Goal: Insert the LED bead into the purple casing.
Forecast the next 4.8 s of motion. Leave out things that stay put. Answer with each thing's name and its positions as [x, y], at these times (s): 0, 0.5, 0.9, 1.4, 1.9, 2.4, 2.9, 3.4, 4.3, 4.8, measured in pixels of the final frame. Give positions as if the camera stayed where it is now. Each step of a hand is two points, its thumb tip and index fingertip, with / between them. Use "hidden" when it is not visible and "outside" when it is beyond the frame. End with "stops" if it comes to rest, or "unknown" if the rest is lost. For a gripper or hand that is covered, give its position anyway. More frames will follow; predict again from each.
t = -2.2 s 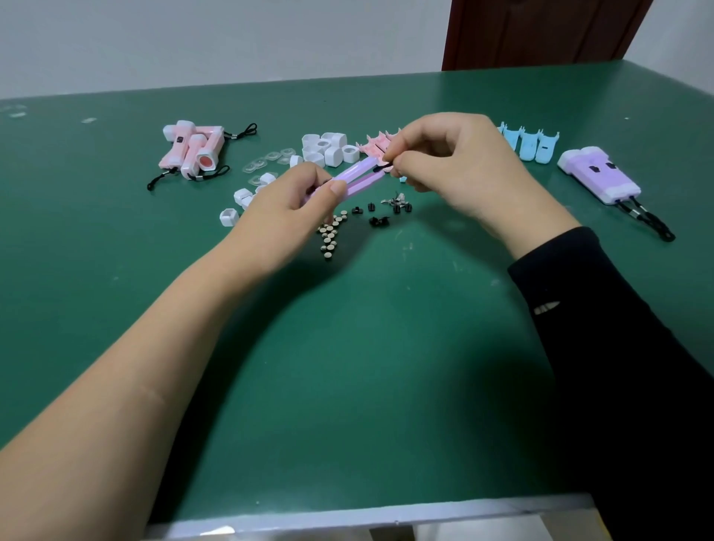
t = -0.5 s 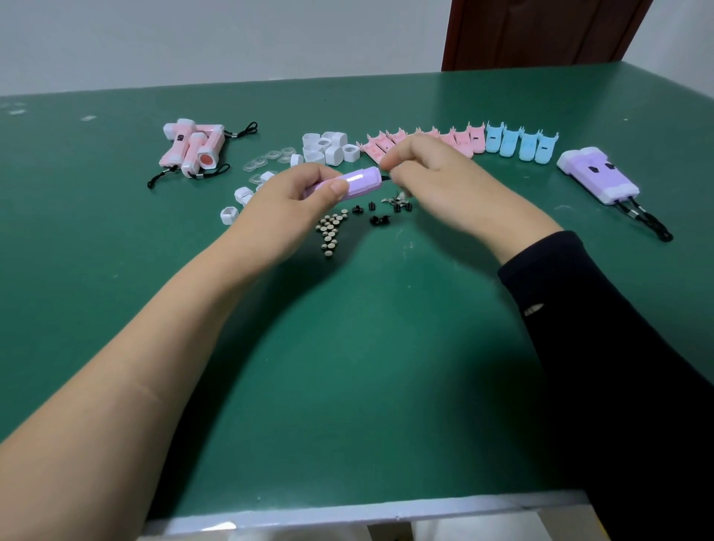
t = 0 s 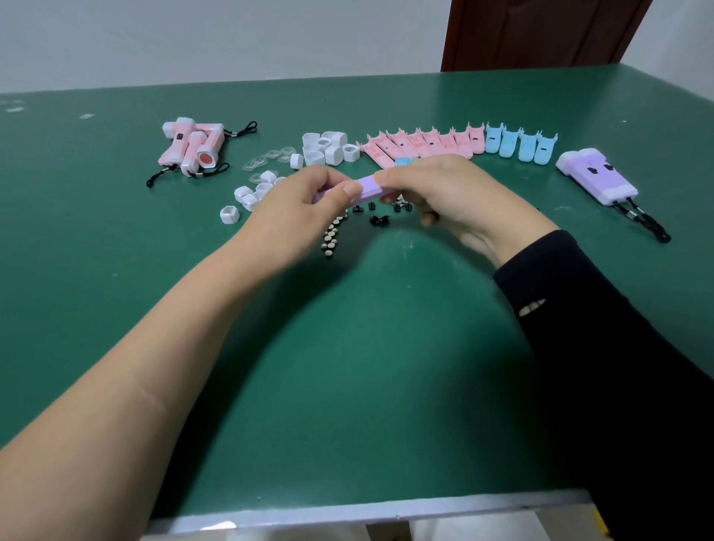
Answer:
purple flashlight casing: [357, 189] [355, 182] [351, 182] [325, 171] [280, 189] [290, 186] [271, 183] [291, 188] [266, 237] [265, 237]
black wrist lanyard: [403, 178] [419, 179] [416, 178] hidden hidden hidden [318, 245] [326, 267] [284, 299] [280, 299]
white flashlight head cap: [350, 153] [350, 153] [350, 153] [350, 153] [350, 153] [350, 153] [350, 153] [350, 153] [350, 153] [329, 153]
left hand: [352, 181]/[355, 197] [328, 162]/[344, 189] [328, 164]/[332, 173] [290, 136]/[304, 170] [262, 145]/[301, 163] [291, 152]/[307, 172] [273, 146]/[282, 161] [302, 151]/[313, 172] [282, 195]/[270, 217] [279, 190]/[271, 202]
right hand: [370, 176]/[373, 201] [383, 165]/[394, 189] [382, 165]/[392, 188] [353, 170]/[354, 197] [290, 218]/[315, 245] [295, 216]/[297, 243] [290, 205]/[279, 239] [289, 204]/[289, 227] [355, 186]/[344, 206] [351, 152]/[334, 140]

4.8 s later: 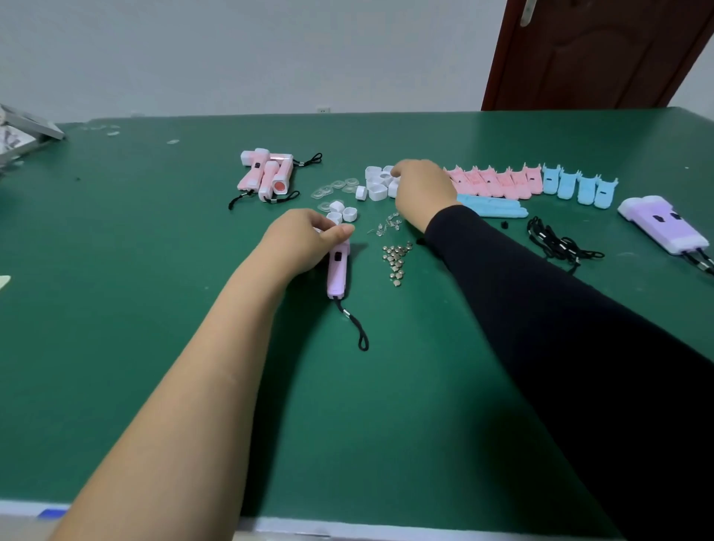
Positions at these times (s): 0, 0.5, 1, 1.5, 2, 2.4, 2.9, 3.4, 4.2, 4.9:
white flashlight head cap: [394, 187] [351, 181] [297, 173] [275, 159] [360, 182] [398, 197] [396, 196] [403, 198] [389, 212] [398, 201]
clear plastic lens: hidden hidden hidden hidden [376, 193] [400, 197] [398, 197] hidden hidden hidden
left hand: [352, 220]/[340, 231] [333, 204]/[335, 203] [292, 165]/[292, 161] [284, 167]/[267, 147] [367, 193]/[364, 171] [400, 208]/[404, 183] [400, 210]/[404, 185] [408, 207]/[412, 190] [374, 200]/[385, 200] [348, 242]/[327, 264]
right hand: [416, 188]/[398, 175] [404, 183]/[395, 176] [331, 171]/[331, 178] [327, 189]/[330, 188] [367, 172]/[362, 165] [403, 185]/[401, 185] [394, 191]/[402, 183] [400, 197]/[408, 179] [384, 204]/[383, 197] [399, 198]/[394, 204]

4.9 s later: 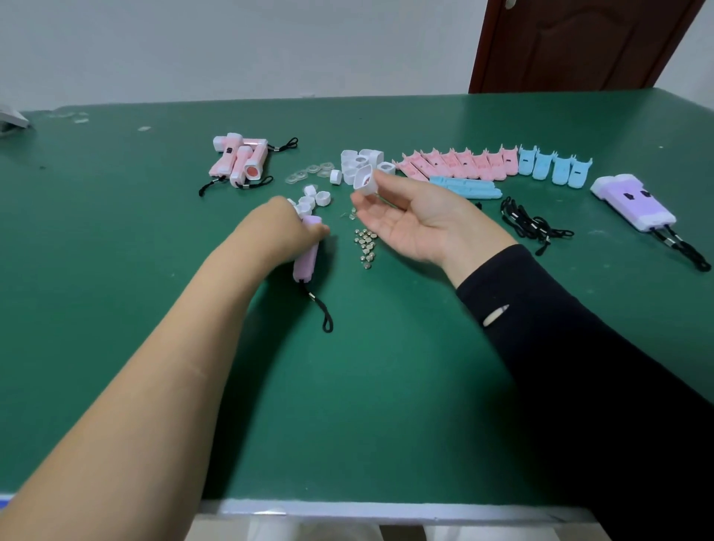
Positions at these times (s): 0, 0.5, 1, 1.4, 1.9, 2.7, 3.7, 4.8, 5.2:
purple flashlight casing: [307, 249] [311, 209] [313, 202] [336, 184] [344, 188] [339, 185] [342, 186] [386, 186] [376, 181]
black wrist lanyard: [320, 305] [291, 281] [279, 268] [270, 270] [270, 271] [264, 266] [277, 263] [346, 260] [357, 260]
white flashlight head cap: [366, 182] [377, 177] [374, 179] [369, 175] [366, 180] [363, 176] [363, 179] [397, 149] [380, 138]
left hand: [320, 226]/[297, 249] [337, 183]/[335, 195] [344, 179]/[341, 180] [353, 189]/[351, 179] [358, 196]/[346, 186] [352, 195]/[343, 185] [366, 195]/[338, 165] [386, 213]/[396, 223] [381, 217]/[385, 217]
right hand: [367, 179]/[363, 185] [377, 176]/[375, 179] [373, 179]/[373, 179] [371, 174]/[370, 168] [365, 180]/[364, 169] [363, 182]/[361, 169] [361, 183]/[366, 170] [391, 158]/[373, 170] [373, 165]/[359, 169]

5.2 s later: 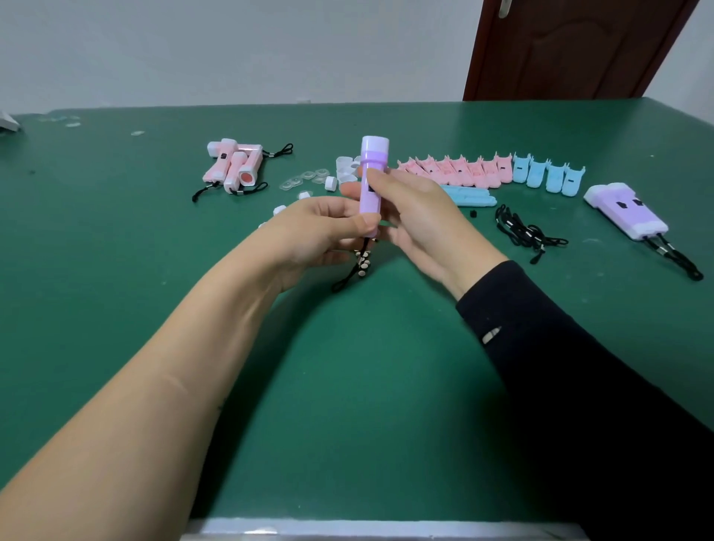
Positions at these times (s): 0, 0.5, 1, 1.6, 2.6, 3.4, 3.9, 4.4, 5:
purple flashlight casing: [370, 190] [254, 138] [207, 156] [247, 148] [256, 134] [291, 148] [305, 162] [311, 176] [306, 183]
black wrist lanyard: [351, 270] [302, 205] [281, 199] [333, 174] [335, 185] [344, 191] [378, 197] [382, 185] [384, 194]
white flashlight head cap: [375, 146] [224, 112] [166, 146] [206, 139] [211, 119] [253, 123] [269, 144] [275, 174] [273, 183]
small white tail cap: hidden [315, 205] [316, 205] [362, 213] [341, 214] [355, 197] [357, 188] stops
left hand: [376, 225]/[380, 225] [287, 160]/[282, 156] [249, 161]/[242, 158] [293, 155]/[285, 161] [301, 144]/[295, 153] [332, 168]/[324, 167] [348, 172]/[344, 174] [354, 174]/[356, 181] [354, 179]/[355, 185]
right hand: [368, 173]/[354, 177] [373, 198]/[364, 184] [329, 204]/[327, 198] [360, 222]/[370, 212] [333, 216]/[351, 212] [345, 201]/[359, 194] [348, 193]/[358, 184] [349, 185]/[348, 164] [350, 190]/[349, 179]

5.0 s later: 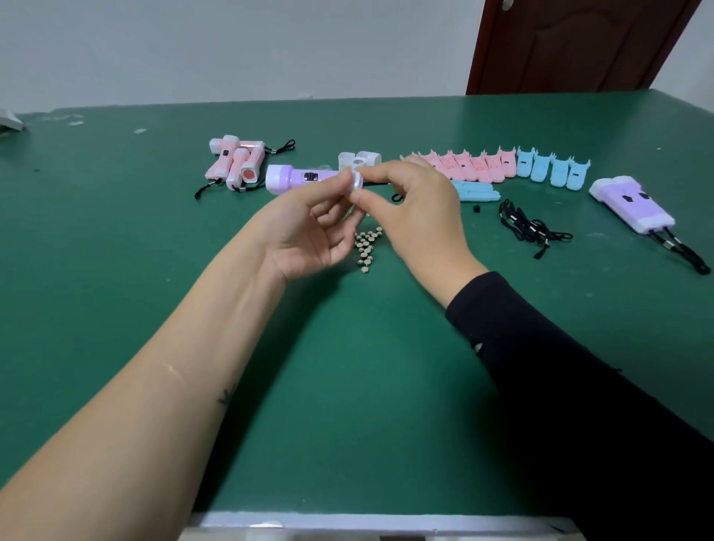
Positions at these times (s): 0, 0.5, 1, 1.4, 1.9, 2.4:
purple flashlight casing: [309, 178] [311, 166] [327, 160] [325, 185] [371, 189] [608, 195]
black wrist lanyard: [387, 189] [366, 217] [351, 237] [379, 233] [415, 229] [594, 249]
white flashlight head cap: [276, 178] [279, 153] [307, 129] [291, 157] [339, 169] [588, 177]
small white tail cap: [356, 180] [351, 181] [350, 199] [357, 208] [407, 211] hidden
left hand: [357, 173]/[358, 180] [342, 160]/[341, 182] [355, 171]/[357, 189] [317, 137]/[335, 166] [330, 143]/[362, 167] [390, 234]/[405, 231]
right hand: [353, 185]/[352, 174] [357, 175]/[356, 177] [348, 194]/[350, 197] [346, 211]/[358, 204] [392, 209]/[390, 198] [633, 209]/[625, 224]

